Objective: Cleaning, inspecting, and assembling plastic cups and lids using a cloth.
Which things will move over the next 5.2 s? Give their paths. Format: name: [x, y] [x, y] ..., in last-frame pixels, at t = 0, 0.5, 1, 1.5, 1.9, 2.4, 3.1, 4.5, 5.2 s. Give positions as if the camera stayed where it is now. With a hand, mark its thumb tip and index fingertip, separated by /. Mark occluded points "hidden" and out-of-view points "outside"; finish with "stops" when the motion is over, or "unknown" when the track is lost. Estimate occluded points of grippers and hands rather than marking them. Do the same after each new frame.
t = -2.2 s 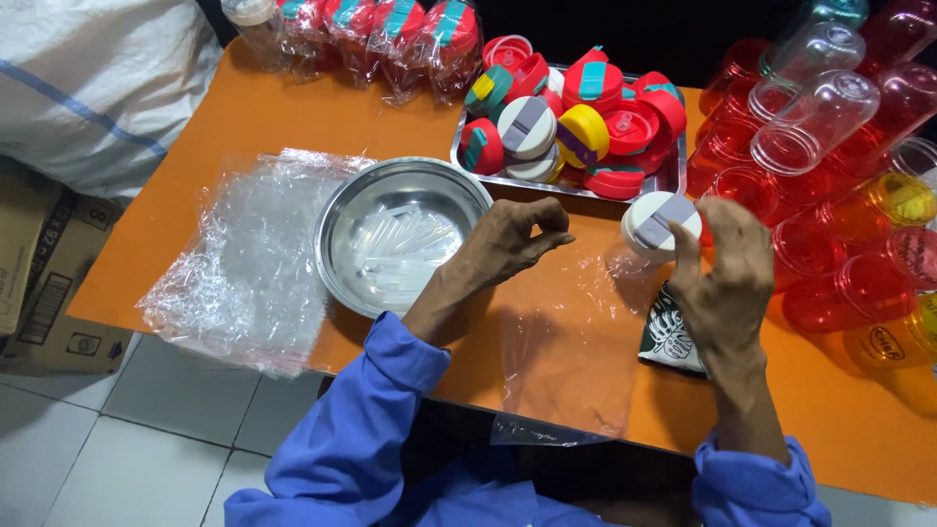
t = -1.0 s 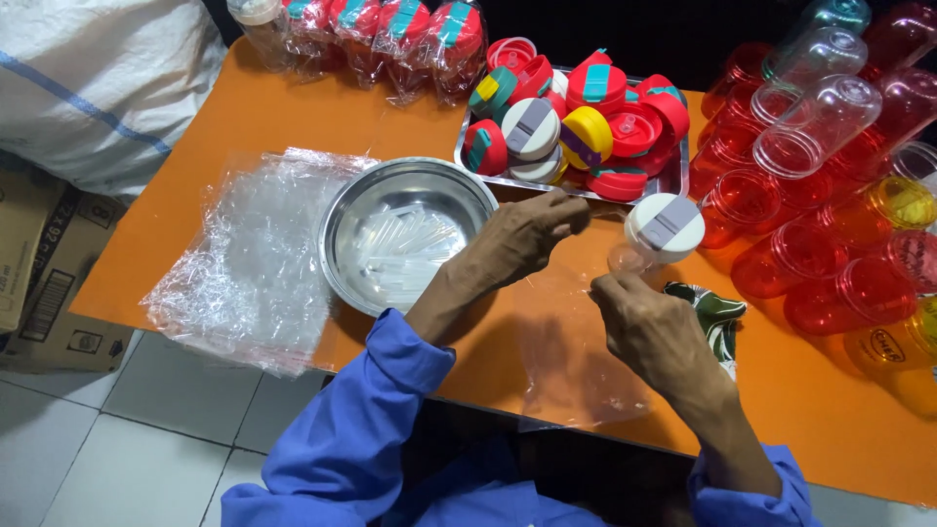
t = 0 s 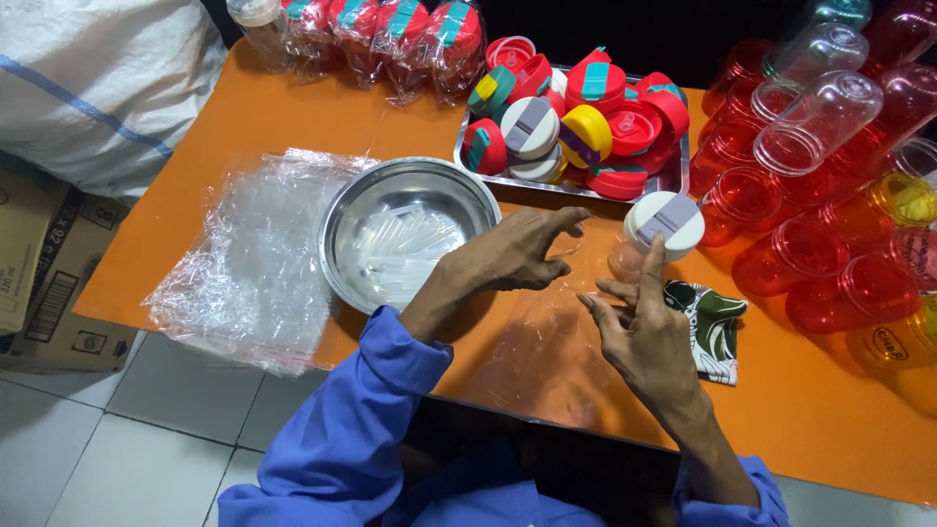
clear cup with white and gray lid: [654, 236] [654, 236] [653, 233] [745, 191] [649, 228] [634, 252] [624, 251] [593, 259] [583, 271]
clear plastic bag: [553, 325] [565, 312] [568, 309] [577, 309] [575, 321] [558, 307] [563, 308] [573, 309] [572, 308]
left hand: [565, 268]/[591, 214] [548, 252]/[579, 196] [547, 252]/[578, 195] [553, 251]/[579, 199] [565, 252]/[592, 201] [574, 253]/[601, 195] [587, 253]/[600, 194] [615, 295]/[592, 208] [569, 240]/[585, 208]
right hand: [593, 298]/[660, 231] [686, 237]/[730, 205] [637, 251]/[675, 189] [722, 218]/[828, 136] [620, 280]/[708, 184] [622, 300]/[662, 194] [602, 287]/[647, 183] [646, 244]/[636, 236] [639, 245]/[632, 236]

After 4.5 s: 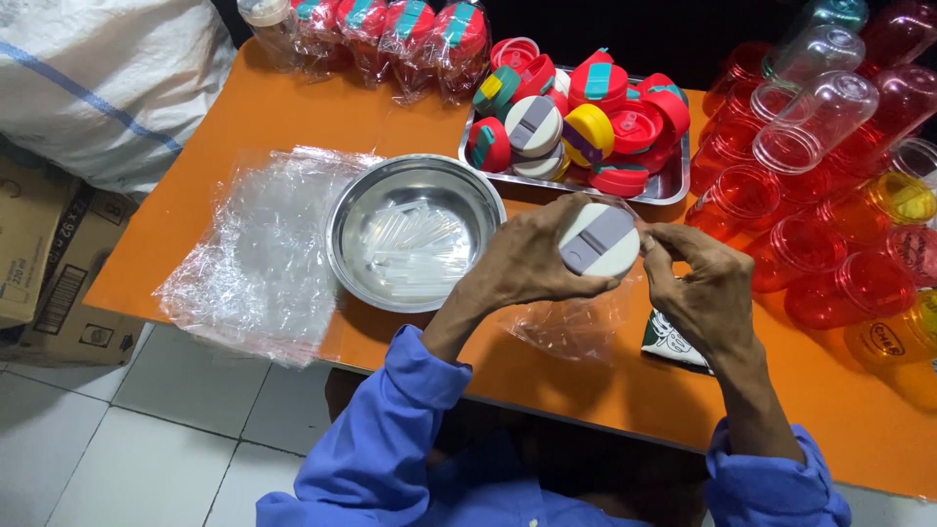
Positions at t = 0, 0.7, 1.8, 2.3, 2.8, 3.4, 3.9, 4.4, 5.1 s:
clear cup with white and gray lid: [596, 250] [585, 264] [582, 269] [577, 278] [602, 255] [593, 242] [587, 235] [589, 263] [591, 277]
clear plastic bag: [575, 300] [574, 301] [557, 300] [555, 304] [589, 268] [587, 257] [583, 258] [589, 278] [591, 284]
left hand: [617, 285]/[595, 201] [572, 234]/[588, 203] [569, 214]/[580, 209] [575, 210]/[581, 211] [572, 321]/[587, 216] [598, 301]/[583, 223] [601, 274]/[570, 182] [602, 304]/[570, 215] [588, 244]/[586, 231]
right hand: [647, 237]/[637, 229] [640, 240]/[633, 231] [570, 303]/[573, 234] [571, 314]/[568, 231] [601, 288]/[600, 216] [575, 278]/[584, 190] [578, 249]/[593, 194] [613, 230]/[584, 221] [607, 238]/[578, 224]

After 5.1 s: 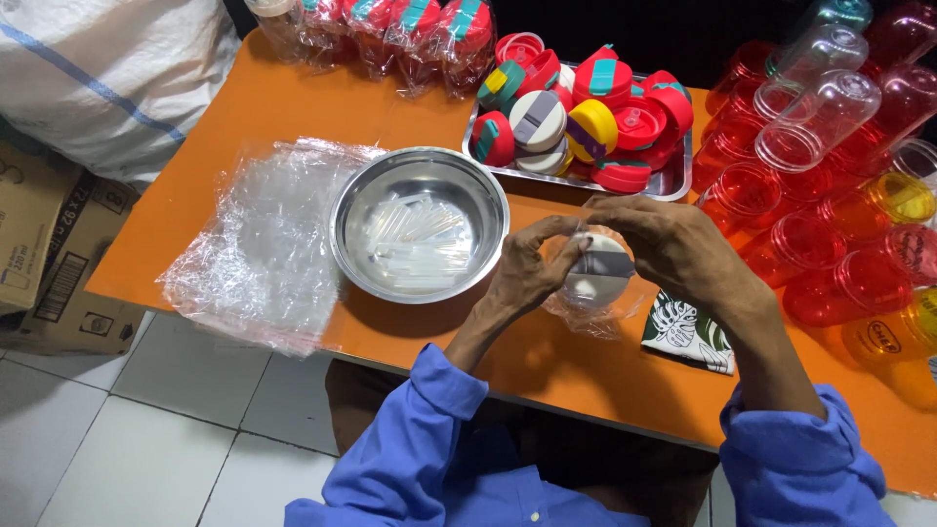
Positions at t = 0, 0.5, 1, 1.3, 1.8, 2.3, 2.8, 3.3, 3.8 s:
clear plastic bag: [594, 280] [606, 266] [608, 260] [599, 258] [602, 260] [596, 253] [599, 258] [594, 262] [591, 265]
left hand: [592, 240]/[590, 227] [587, 230]/[583, 216] [576, 324]/[581, 241] [579, 317]/[569, 256] [590, 319]/[566, 257] [591, 319]/[573, 240] [585, 319]/[564, 248] [590, 323]/[564, 244] [585, 320]/[565, 252]
right hand: [612, 234]/[584, 219] [632, 324]/[687, 232] [575, 321]/[611, 273] [588, 309]/[602, 283] [570, 324]/[595, 274] [596, 309]/[615, 236] [652, 316]/[691, 212] [621, 255]/[592, 230] [618, 295]/[578, 243]

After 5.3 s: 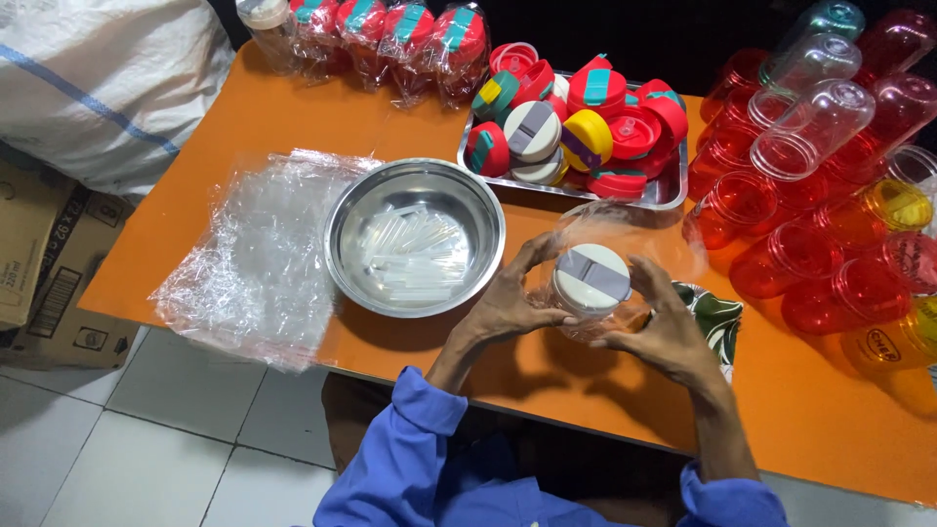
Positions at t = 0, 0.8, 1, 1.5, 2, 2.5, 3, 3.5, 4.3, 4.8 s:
clear cup with white and gray lid: [589, 285] [587, 284] [587, 283] [613, 276] stops
clear plastic bag: [603, 269] [602, 262] [602, 259] [596, 268] [603, 266] [606, 257] [608, 252] [601, 259] [612, 250] [615, 248]
left hand: [575, 322]/[562, 235] [574, 317]/[570, 238] [575, 300]/[569, 230] [576, 255]/[570, 243] [568, 237]/[561, 237] [562, 222]/[569, 218] [579, 245]/[563, 205] [569, 241]/[568, 233] [594, 229]/[583, 197] [586, 208]/[589, 198]
right hand: [595, 345]/[631, 250] [581, 330]/[611, 252] [591, 337]/[615, 245] [656, 246]/[652, 245] [685, 233]/[673, 237] [689, 226]/[675, 232] [666, 272]/[691, 201] [650, 246]/[659, 242] [664, 239]/[687, 206] [693, 230]/[697, 214]

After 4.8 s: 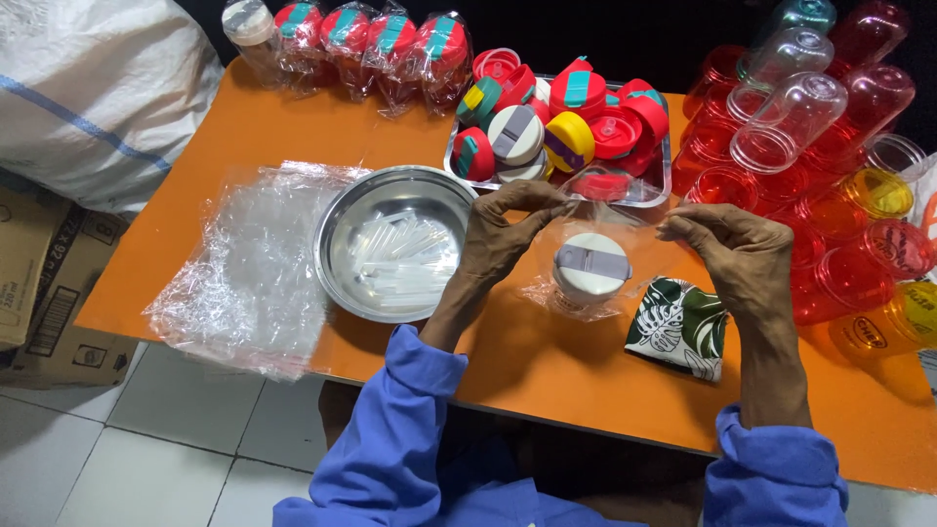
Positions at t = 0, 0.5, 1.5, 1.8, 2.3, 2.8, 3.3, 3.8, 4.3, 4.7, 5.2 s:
clear plastic bag: [594, 246] [597, 247] [595, 252] [598, 250] [591, 270] [588, 273] [604, 281] stops
left hand: [564, 208]/[566, 198] [577, 261]/[556, 179] [592, 266]/[586, 220] [592, 260]/[586, 219] [585, 253]/[583, 242] [582, 260]/[583, 253] [546, 264]/[585, 251] [586, 209]/[585, 262] [584, 285]/[569, 266] [581, 288]/[571, 265] [577, 288]/[571, 268]
right hand: [670, 225]/[673, 210] [673, 222]/[675, 215] [608, 264]/[617, 221] [613, 277]/[630, 203] [617, 258]/[620, 230] [620, 267]/[615, 256] [648, 281]/[634, 275] [647, 288]/[638, 281] [694, 303]/[663, 285] [742, 277]/[686, 253] [694, 289]/[728, 247]

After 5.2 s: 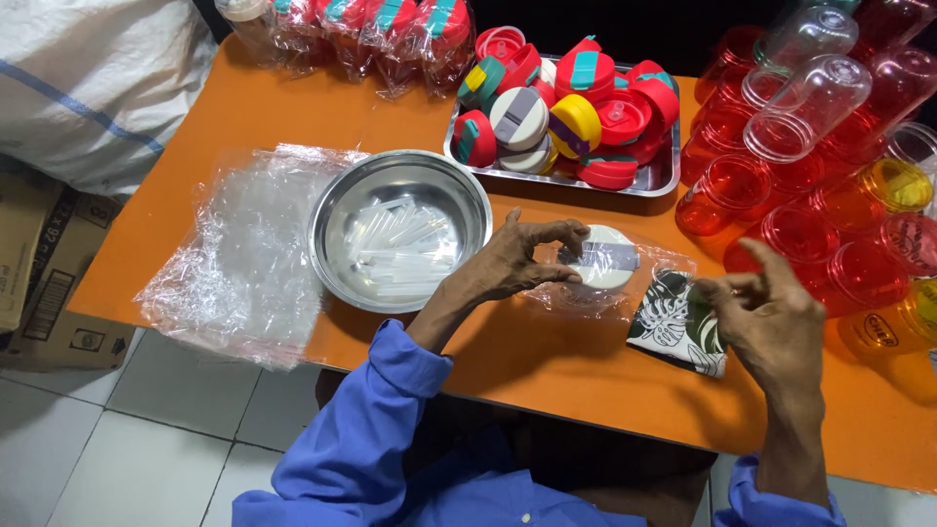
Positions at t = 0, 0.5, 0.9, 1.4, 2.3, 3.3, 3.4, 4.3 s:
clear plastic bag: [603, 275] [583, 274] [580, 278] [575, 268] stops
left hand: [579, 282]/[573, 260] [580, 278]/[578, 256] [574, 286]/[578, 258] [553, 285]/[525, 233] [548, 269]/[543, 264] [549, 308]/[550, 275] stops
right hand: [701, 284]/[739, 240] [569, 293]/[581, 207] [567, 299]/[574, 218] [570, 302]/[578, 217] [567, 296]/[578, 215] [559, 292]/[580, 221] stops

